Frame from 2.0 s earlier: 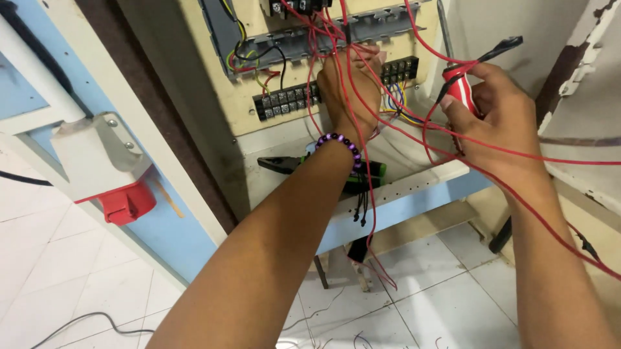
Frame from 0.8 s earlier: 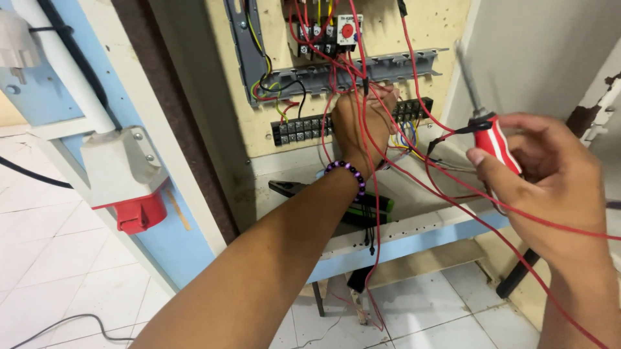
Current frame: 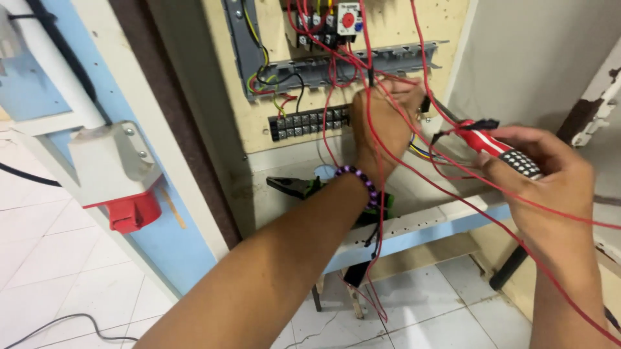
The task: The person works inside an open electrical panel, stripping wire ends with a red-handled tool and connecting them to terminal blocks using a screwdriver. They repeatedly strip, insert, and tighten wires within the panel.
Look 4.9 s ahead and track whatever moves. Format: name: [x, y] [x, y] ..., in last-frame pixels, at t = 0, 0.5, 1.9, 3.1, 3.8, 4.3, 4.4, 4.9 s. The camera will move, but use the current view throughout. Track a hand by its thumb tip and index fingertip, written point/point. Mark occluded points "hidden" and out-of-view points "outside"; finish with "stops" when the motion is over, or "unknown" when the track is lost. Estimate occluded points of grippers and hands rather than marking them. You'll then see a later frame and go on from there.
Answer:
red and white star-patterned screwdriver: [482, 142] [480, 140] [473, 137] [472, 136] [454, 137] [462, 134] stops
bundle of red wires: [378, 101] [424, 89] [379, 99] [380, 95] [386, 97] [385, 98] [385, 97] [379, 94]
left hand: [421, 88]/[421, 90] [454, 77]/[461, 77] [402, 86]/[405, 90] [395, 87]/[397, 93] [384, 98]/[395, 92] [377, 89]/[395, 83] [375, 90]/[393, 82] [381, 102]/[402, 92]
right hand: [484, 157]/[491, 134] [487, 159]/[488, 135] [478, 141]/[508, 136] [475, 142]/[503, 133] [449, 147]/[486, 133] [462, 136]/[488, 132] [464, 140]/[479, 137] [464, 138]/[492, 128]

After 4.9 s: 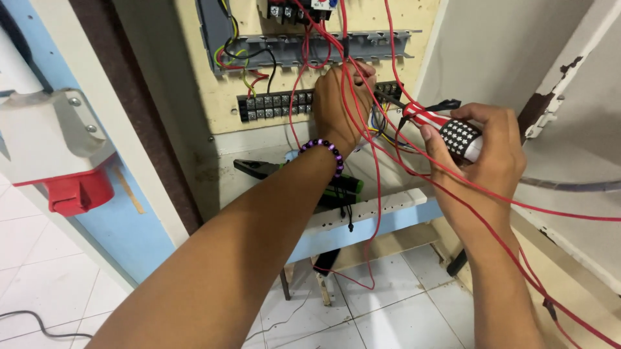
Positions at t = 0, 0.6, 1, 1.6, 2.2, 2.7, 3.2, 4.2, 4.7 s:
red and white star-patterned screwdriver: [429, 120] [430, 119] [430, 120] [423, 127] [425, 126] [419, 129] [417, 127] [411, 129] [418, 129]
left hand: [354, 89]/[375, 81] [365, 79]/[375, 78] [372, 79]/[377, 79] [365, 81]/[379, 82] [364, 79]/[373, 79] [358, 80]/[367, 82] [357, 83]/[359, 94] [357, 85]/[360, 104] [363, 86]/[358, 106]
right hand: [431, 127]/[456, 117] [431, 127]/[448, 119] [433, 125]/[449, 118] [425, 132]/[439, 129] [426, 131]/[441, 127] [436, 158]/[441, 131] [432, 143]/[445, 123] [434, 164]/[447, 131] [438, 140]/[465, 136]

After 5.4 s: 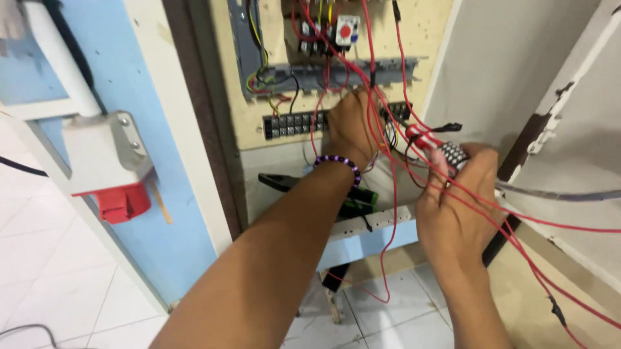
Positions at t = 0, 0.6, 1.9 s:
red and white star-patterned screwdriver: [427, 142] [419, 138] [458, 145]
right hand: [442, 170]/[462, 146] [431, 146]/[447, 170] [453, 167]/[467, 156]

